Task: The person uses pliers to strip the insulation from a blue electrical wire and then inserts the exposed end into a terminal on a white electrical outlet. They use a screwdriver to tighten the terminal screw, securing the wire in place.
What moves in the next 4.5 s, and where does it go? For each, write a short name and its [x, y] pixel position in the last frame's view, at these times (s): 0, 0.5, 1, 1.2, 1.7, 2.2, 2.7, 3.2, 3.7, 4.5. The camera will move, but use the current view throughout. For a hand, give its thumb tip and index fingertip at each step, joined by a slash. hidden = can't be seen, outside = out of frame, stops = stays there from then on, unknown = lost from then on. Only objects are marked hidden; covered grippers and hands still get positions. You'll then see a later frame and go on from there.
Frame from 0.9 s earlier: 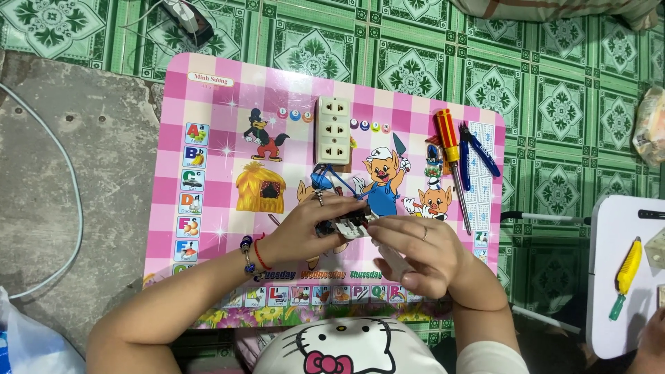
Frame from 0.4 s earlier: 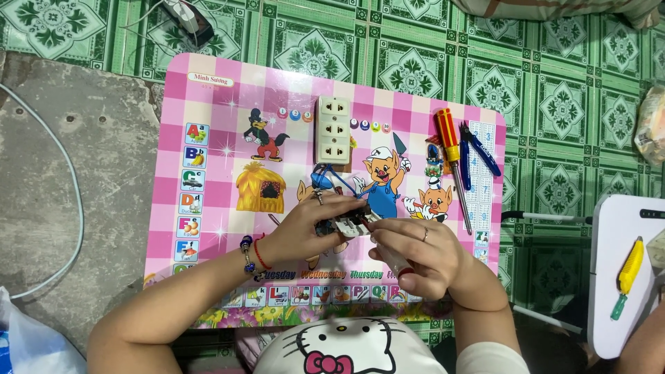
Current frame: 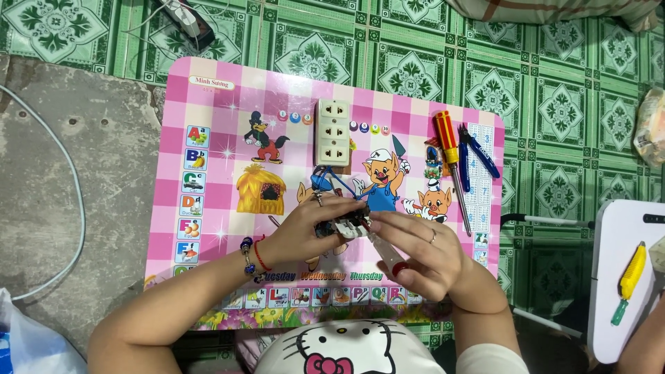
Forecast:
clear screwdriver with red cap: [387, 251] [394, 250] [395, 250] [394, 250] [392, 245] [399, 237] [397, 241] [395, 242] [393, 260] [395, 253]
right hand: [379, 264]/[398, 273] [414, 271]/[393, 238] [414, 271]/[393, 238] [401, 267]/[394, 245] [380, 240]/[400, 253] [385, 241]/[419, 256] [382, 240]/[412, 266] [377, 238]/[411, 265] [410, 284]/[393, 249] [410, 274]/[388, 239]

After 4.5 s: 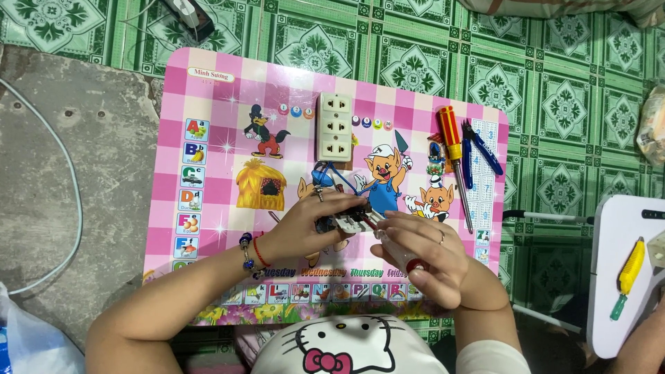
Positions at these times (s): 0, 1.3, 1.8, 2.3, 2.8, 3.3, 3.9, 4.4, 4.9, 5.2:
clear screwdriver with red cap: [397, 250] [388, 243] [390, 243] [387, 254] [395, 249] [394, 250] [386, 253] [397, 246] [411, 239] [411, 245]
right hand: [413, 272]/[390, 237] [390, 258]/[390, 232] [387, 249]/[396, 237] [382, 241]/[402, 244] [381, 235]/[414, 255] [373, 237]/[413, 269] [396, 269]/[383, 242] [409, 268]/[392, 234] [392, 243]/[427, 258] [397, 245]/[427, 261]

